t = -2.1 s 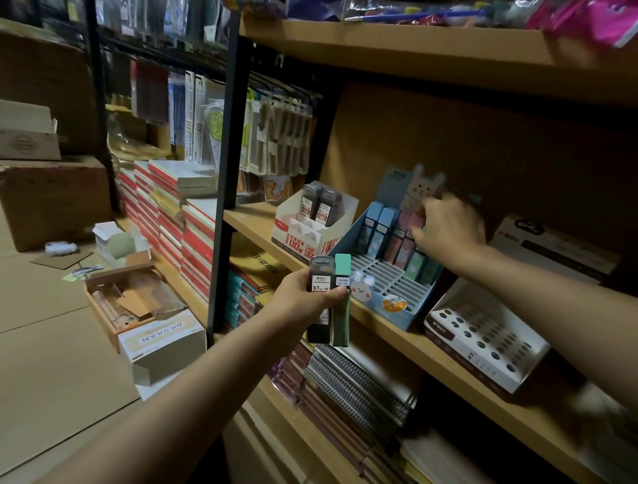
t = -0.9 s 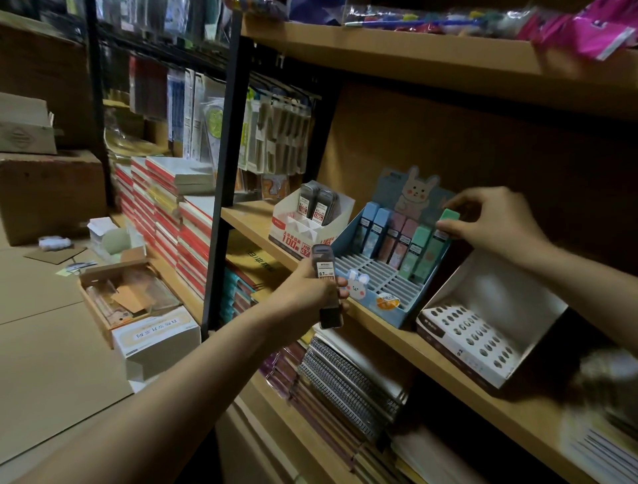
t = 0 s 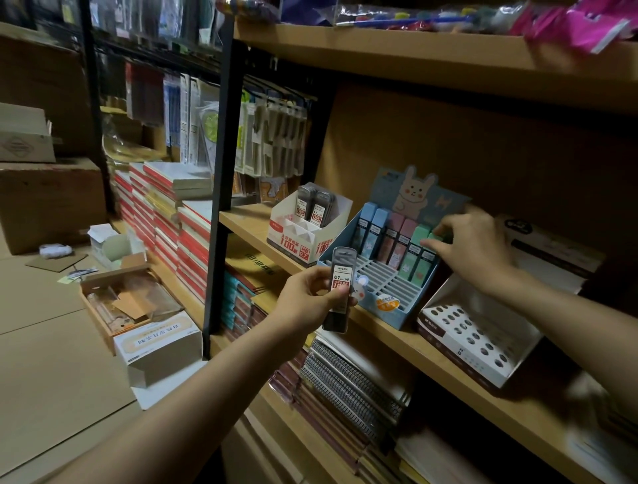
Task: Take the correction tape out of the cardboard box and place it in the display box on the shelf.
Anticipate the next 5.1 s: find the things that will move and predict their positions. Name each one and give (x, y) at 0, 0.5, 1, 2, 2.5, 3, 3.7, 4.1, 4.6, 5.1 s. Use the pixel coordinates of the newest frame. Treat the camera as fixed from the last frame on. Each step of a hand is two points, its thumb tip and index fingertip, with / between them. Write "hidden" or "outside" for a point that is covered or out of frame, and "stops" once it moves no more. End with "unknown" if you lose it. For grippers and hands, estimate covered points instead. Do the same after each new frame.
black case with white label: (340, 288) (337, 231) (324, 195) (313, 214) hidden hidden hidden hidden hidden hidden
left hand: (346, 287)/(348, 275) (320, 255)/(313, 234) (318, 263)/(307, 220) (297, 302)/(302, 291) outside outside outside outside outside outside
right hand: (424, 240)/(438, 232) (344, 205)/(345, 195) (328, 169)/(332, 163) (329, 221)/(327, 212) outside outside outside outside outside outside

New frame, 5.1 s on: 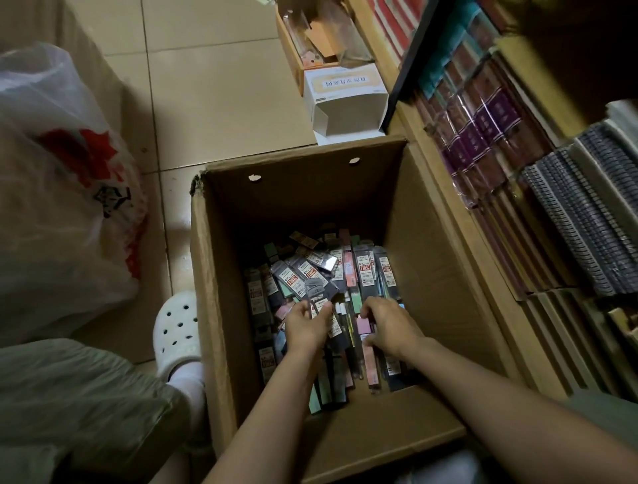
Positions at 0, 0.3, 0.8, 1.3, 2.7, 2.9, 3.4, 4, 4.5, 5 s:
black case with white label: (326, 317) (326, 312) (462, 160) outside outside outside outside hidden outside outside
black case with white label: (332, 322) (331, 317) (474, 166) outside outside outside outside hidden outside outside
pink slim case: (368, 351) (365, 333) (590, 147) hidden outside outside outside outside outside hidden
left hand: (328, 303)/(320, 306) (335, 307)/(318, 298) (515, 153)/(499, 151) outside outside outside outside outside outside outside
right hand: (363, 339)/(361, 317) (371, 318)/(363, 301) (596, 104)/outside unknown

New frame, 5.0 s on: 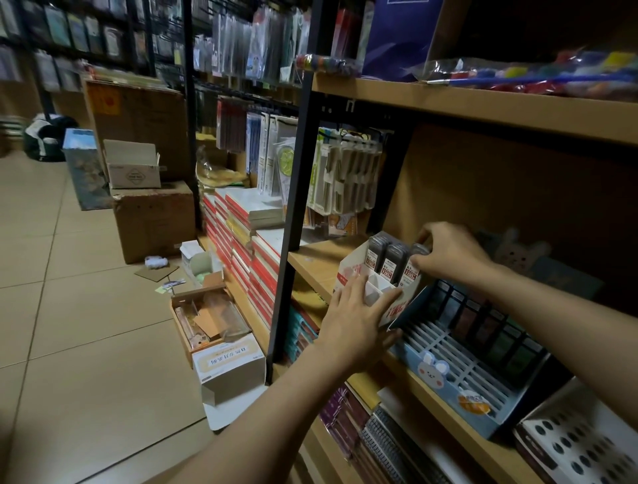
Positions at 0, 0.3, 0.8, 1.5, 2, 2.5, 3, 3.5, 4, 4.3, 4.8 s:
left hand: (401, 329)/(398, 280) (399, 333)/(397, 281) (344, 410)/(350, 388) outside outside outside outside outside outside outside outside
right hand: (414, 258)/(415, 248) (412, 263)/(409, 251) (400, 312)/(389, 303) outside outside outside outside outside outside outside outside/(310, 462)

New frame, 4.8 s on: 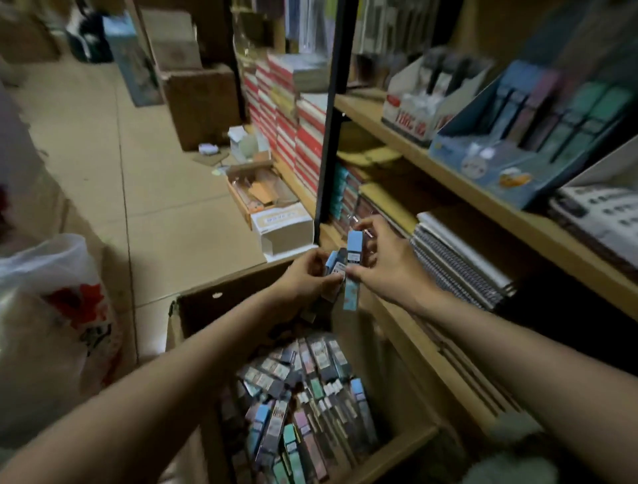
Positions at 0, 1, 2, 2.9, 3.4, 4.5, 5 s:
blue slim case: (321, 279) (415, 160) (419, 172) (376, 133) (383, 157) (532, 89) (505, 103)
black case with white label: (332, 282) (430, 151) (435, 161) (466, 44) (453, 84) stops
blue slim case: (353, 269) (532, 85) (499, 97) hidden hidden hidden hidden
left hand: (341, 276)/(336, 264) (435, 141)/(436, 126) (439, 154)/(439, 138) (383, 112)/(394, 103) (394, 138)/(403, 128) (464, 184)/(473, 141) (459, 181)/(475, 139)
right hand: (344, 268)/(354, 231) (539, 64)/(564, 37) (492, 65)/(497, 47) (487, 14)/(494, 6) (464, 75)/(471, 65) (550, 50)/(568, 34) (521, 73)/(531, 61)

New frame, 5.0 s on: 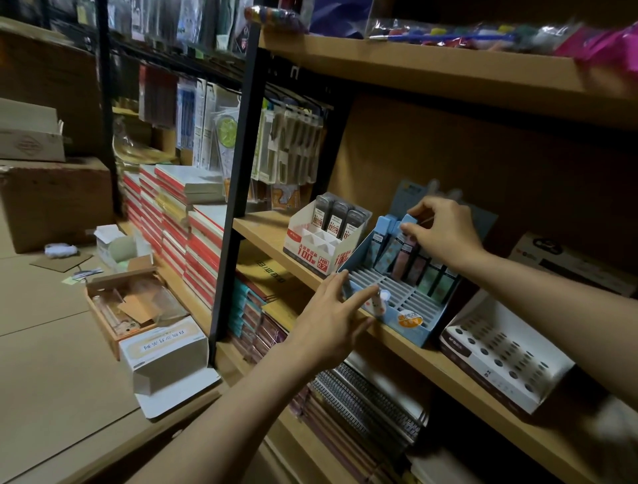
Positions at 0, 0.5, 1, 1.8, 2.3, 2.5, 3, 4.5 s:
left hand: (371, 317)/(378, 277) (371, 315)/(378, 278) (370, 324)/(378, 280) outside outside outside outside outside
right hand: (402, 224)/(408, 216) (397, 226)/(404, 216) (391, 234)/(405, 208) outside outside outside outside outside

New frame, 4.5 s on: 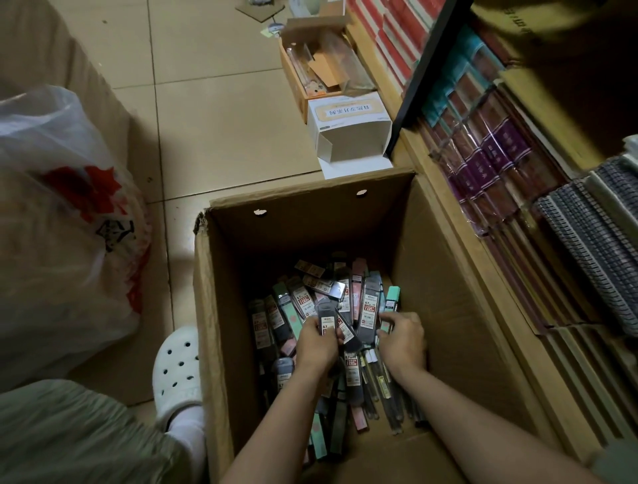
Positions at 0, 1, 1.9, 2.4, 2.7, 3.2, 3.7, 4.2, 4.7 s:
black case with white label: (328, 327) (328, 315) outside hidden hidden hidden hidden hidden hidden
green slim case: (389, 311) (347, 328) (558, 153) outside outside outside outside outside outside
black case with white label: (369, 309) (372, 313) outside hidden hidden outside outside outside outside
left hand: (329, 327)/(335, 321) (337, 315)/(333, 309) (596, 115)/(579, 111) outside outside outside outside outside outside
right hand: (384, 328)/(380, 311) (362, 338)/(376, 286) outside unknown

